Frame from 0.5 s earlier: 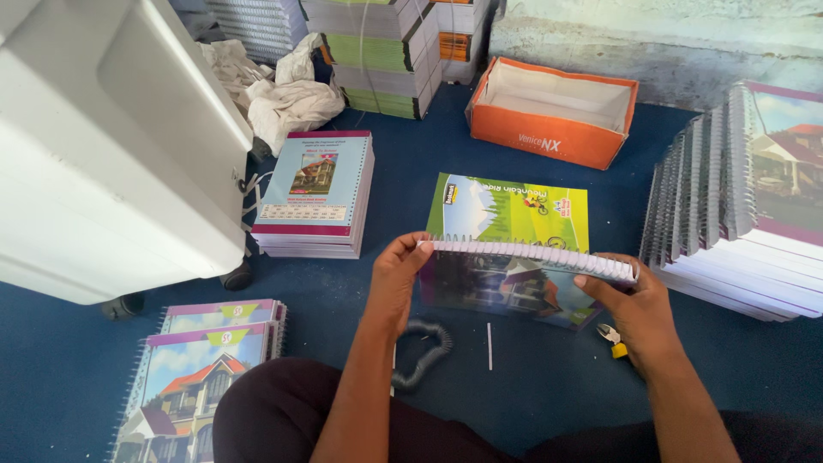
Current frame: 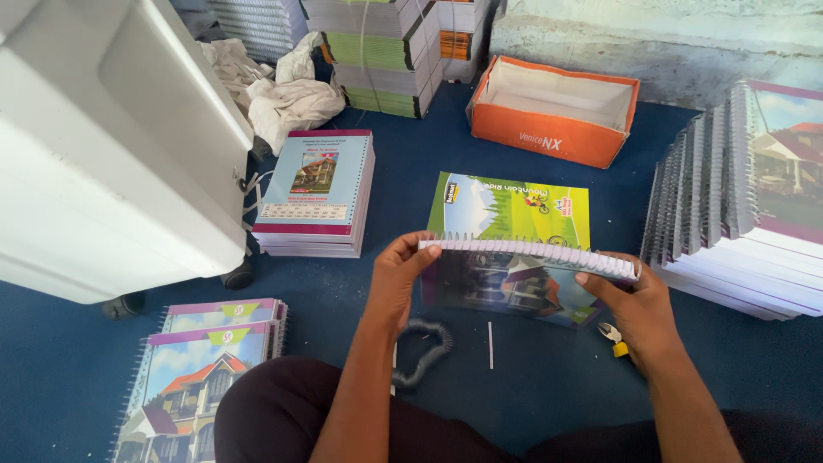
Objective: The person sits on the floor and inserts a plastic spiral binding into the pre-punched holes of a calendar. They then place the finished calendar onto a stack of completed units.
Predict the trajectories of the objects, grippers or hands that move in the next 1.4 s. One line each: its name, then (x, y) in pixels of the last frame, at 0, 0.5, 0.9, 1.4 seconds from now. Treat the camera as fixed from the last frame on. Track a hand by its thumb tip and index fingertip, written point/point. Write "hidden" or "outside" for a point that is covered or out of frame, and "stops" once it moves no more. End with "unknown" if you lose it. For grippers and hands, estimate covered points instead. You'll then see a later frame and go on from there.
left hand: (437, 251)/(434, 235) (430, 245)/(432, 234) (445, 258)/(438, 235) (497, 254)/(481, 233)

